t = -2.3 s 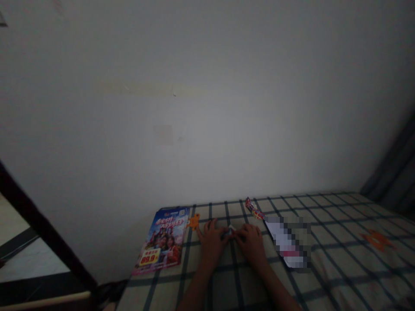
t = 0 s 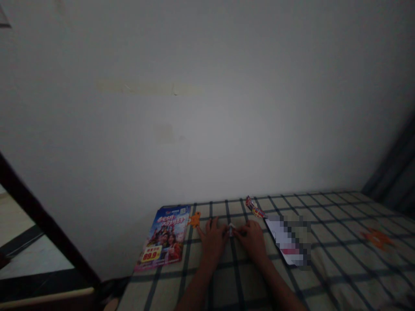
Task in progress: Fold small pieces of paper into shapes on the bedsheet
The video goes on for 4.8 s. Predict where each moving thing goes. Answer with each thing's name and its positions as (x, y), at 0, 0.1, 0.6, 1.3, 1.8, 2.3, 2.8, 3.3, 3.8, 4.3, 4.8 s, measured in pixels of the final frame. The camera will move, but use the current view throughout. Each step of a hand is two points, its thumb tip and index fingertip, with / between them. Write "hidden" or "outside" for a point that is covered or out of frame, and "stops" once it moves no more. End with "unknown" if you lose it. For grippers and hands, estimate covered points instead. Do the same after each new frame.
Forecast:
left hand: (228, 231)/(227, 229) (228, 231)/(228, 229) (232, 233)/(229, 228) (226, 234)/(227, 229) (223, 236)/(227, 228) (221, 237)/(226, 227) (229, 238)/(227, 234) (232, 243)/(227, 234) (229, 239)/(226, 230) stops
right hand: (235, 231)/(238, 233) (235, 231)/(238, 233) (235, 230)/(238, 233) (234, 231)/(237, 233) (234, 231)/(238, 233) (234, 231)/(237, 232) (238, 230)/(234, 228) (237, 231)/(234, 228) (232, 227)/(238, 224) (236, 230)/(234, 229) (235, 231)/(234, 230)

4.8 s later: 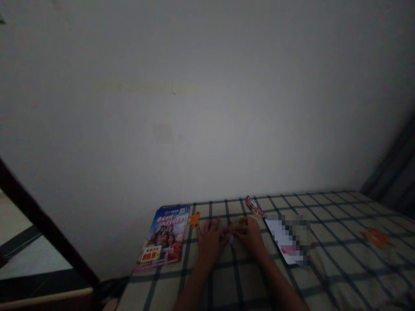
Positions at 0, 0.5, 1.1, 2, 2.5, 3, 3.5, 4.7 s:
right hand: (234, 231)/(234, 230) (235, 225)/(234, 223) (236, 225)/(233, 223) (236, 239)/(233, 225) (236, 249)/(234, 227) (232, 232)/(232, 229) (235, 229)/(231, 227) (235, 231)/(233, 228)

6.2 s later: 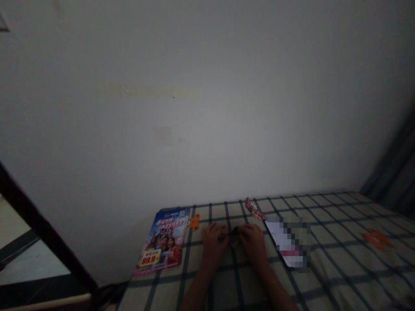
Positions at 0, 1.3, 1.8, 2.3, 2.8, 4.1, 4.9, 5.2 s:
left hand: (227, 238)/(229, 235) (226, 239)/(225, 237) (225, 238)/(226, 236) (226, 238)/(228, 233) (228, 237)/(229, 228) (228, 236)/(228, 226) (229, 237)/(228, 233) (228, 237)/(227, 232)
right hand: (241, 233)/(237, 230) (237, 237)/(235, 233) (237, 236)/(235, 232) (237, 235)/(234, 232) (238, 236)/(232, 228) (238, 238)/(233, 231) (239, 238)/(234, 237) (239, 239)/(234, 239)

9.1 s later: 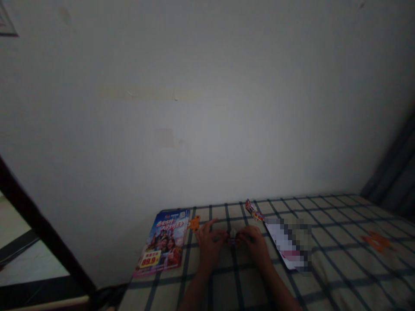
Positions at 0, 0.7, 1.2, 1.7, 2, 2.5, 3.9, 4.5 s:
left hand: (225, 234)/(225, 233) (220, 234)/(219, 235) (220, 236)/(221, 231) (225, 237)/(222, 238) (226, 237)/(224, 234) (228, 241)/(225, 242) (235, 239)/(233, 230) (235, 240)/(235, 229)

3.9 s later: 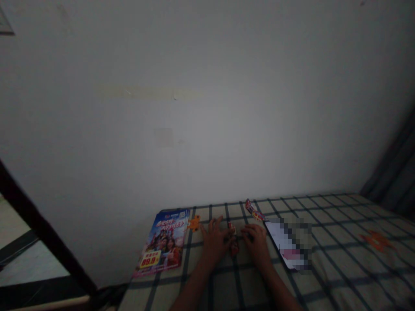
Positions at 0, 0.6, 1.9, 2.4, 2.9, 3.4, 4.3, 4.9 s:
right hand: (245, 234)/(241, 232) (246, 234)/(241, 232) (236, 230)/(236, 229) (236, 231)/(236, 229) (235, 235)/(236, 230) (236, 234)/(235, 230) (237, 247)/(235, 230) (240, 240)/(235, 230)

